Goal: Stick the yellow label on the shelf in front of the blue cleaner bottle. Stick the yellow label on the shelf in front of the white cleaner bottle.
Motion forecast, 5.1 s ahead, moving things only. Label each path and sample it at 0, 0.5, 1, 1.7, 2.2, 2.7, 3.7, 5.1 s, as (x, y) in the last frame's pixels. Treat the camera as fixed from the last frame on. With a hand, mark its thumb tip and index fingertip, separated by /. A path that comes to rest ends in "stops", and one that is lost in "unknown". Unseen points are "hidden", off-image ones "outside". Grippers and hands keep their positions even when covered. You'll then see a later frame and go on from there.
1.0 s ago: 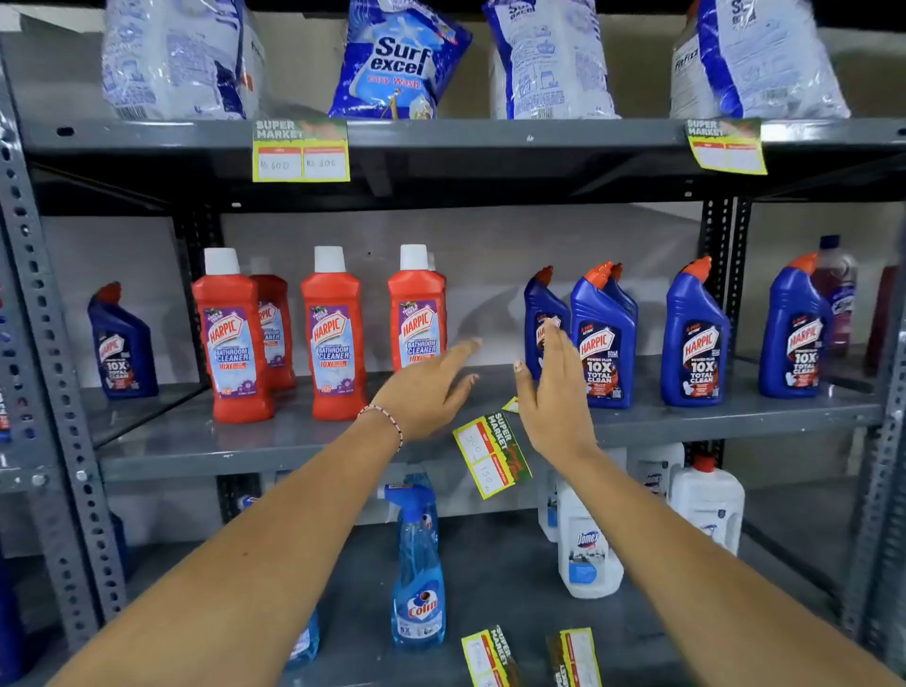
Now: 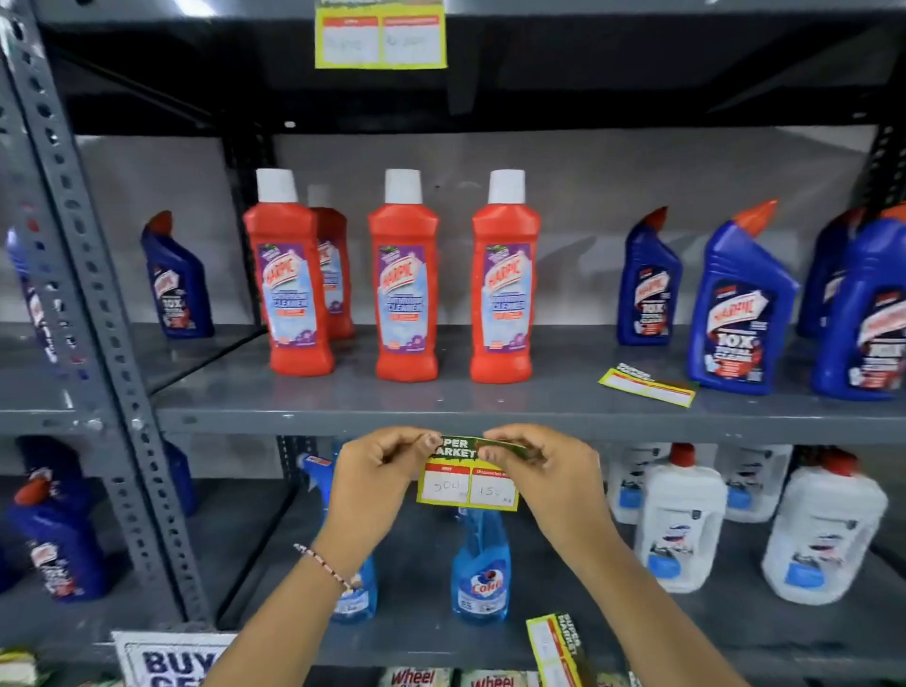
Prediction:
yellow price label: (470, 475) (370, 446) (376, 445) (347, 450) (347, 450) (347, 450) hidden hidden
yellow price label: (647, 385) (647, 385) (647, 385) (647, 385) (690, 384) (876, 453) (855, 451) hidden
yellow price label: (657, 646) (657, 646) (657, 646) (657, 646) (657, 646) (657, 646) (657, 646) outside
left hand: (431, 440)/(441, 442) (325, 414)/(329, 421) (324, 411)/(306, 412) (621, 367)/(599, 352) (665, 383)/(666, 360) (862, 420)/(838, 440) (757, 502)/(736, 524) (753, 670)/(752, 667)
right hand: (484, 455)/(481, 443) (380, 420)/(378, 411) (398, 415)/(401, 403) (662, 389)/(682, 371) (713, 383)/(726, 353) (882, 436)/outside (887, 510)/(902, 504) (782, 681)/outside

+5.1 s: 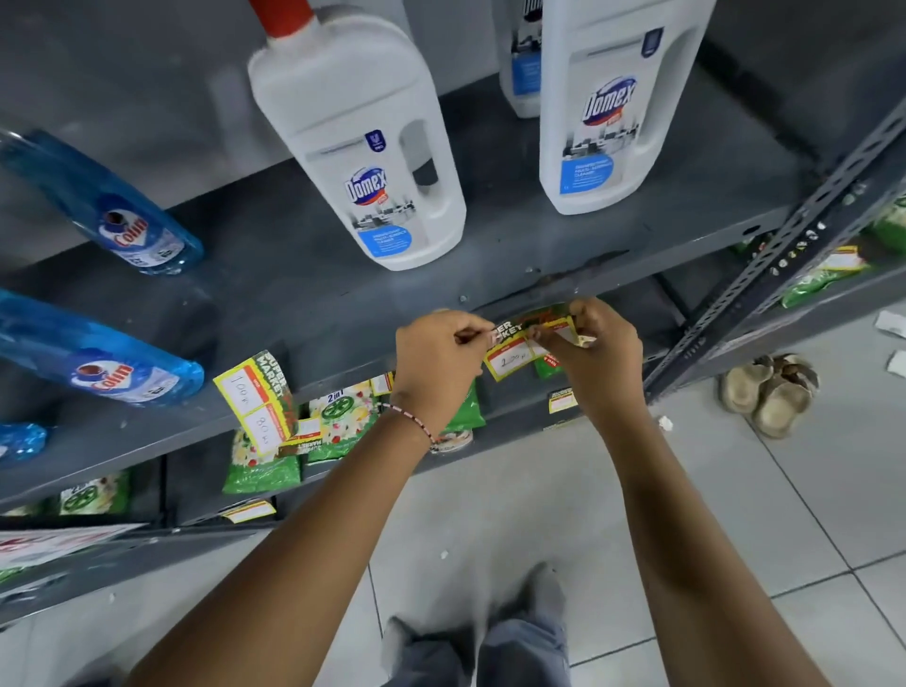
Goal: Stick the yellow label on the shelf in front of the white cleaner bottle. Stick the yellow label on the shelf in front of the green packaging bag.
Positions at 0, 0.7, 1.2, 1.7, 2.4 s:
yellow price label: (258, 401) (258, 401) (262, 403) (146, 497) (59, 513)
left hand: (490, 332)/(492, 327) (491, 323)/(482, 332) (250, 371)/(256, 344) (127, 482)/(127, 478) (44, 482)/(63, 502)
right hand: (531, 327)/(554, 326) (548, 305)/(582, 312) (332, 423)/(342, 419) (188, 482)/(179, 466) (95, 475)/(99, 469)

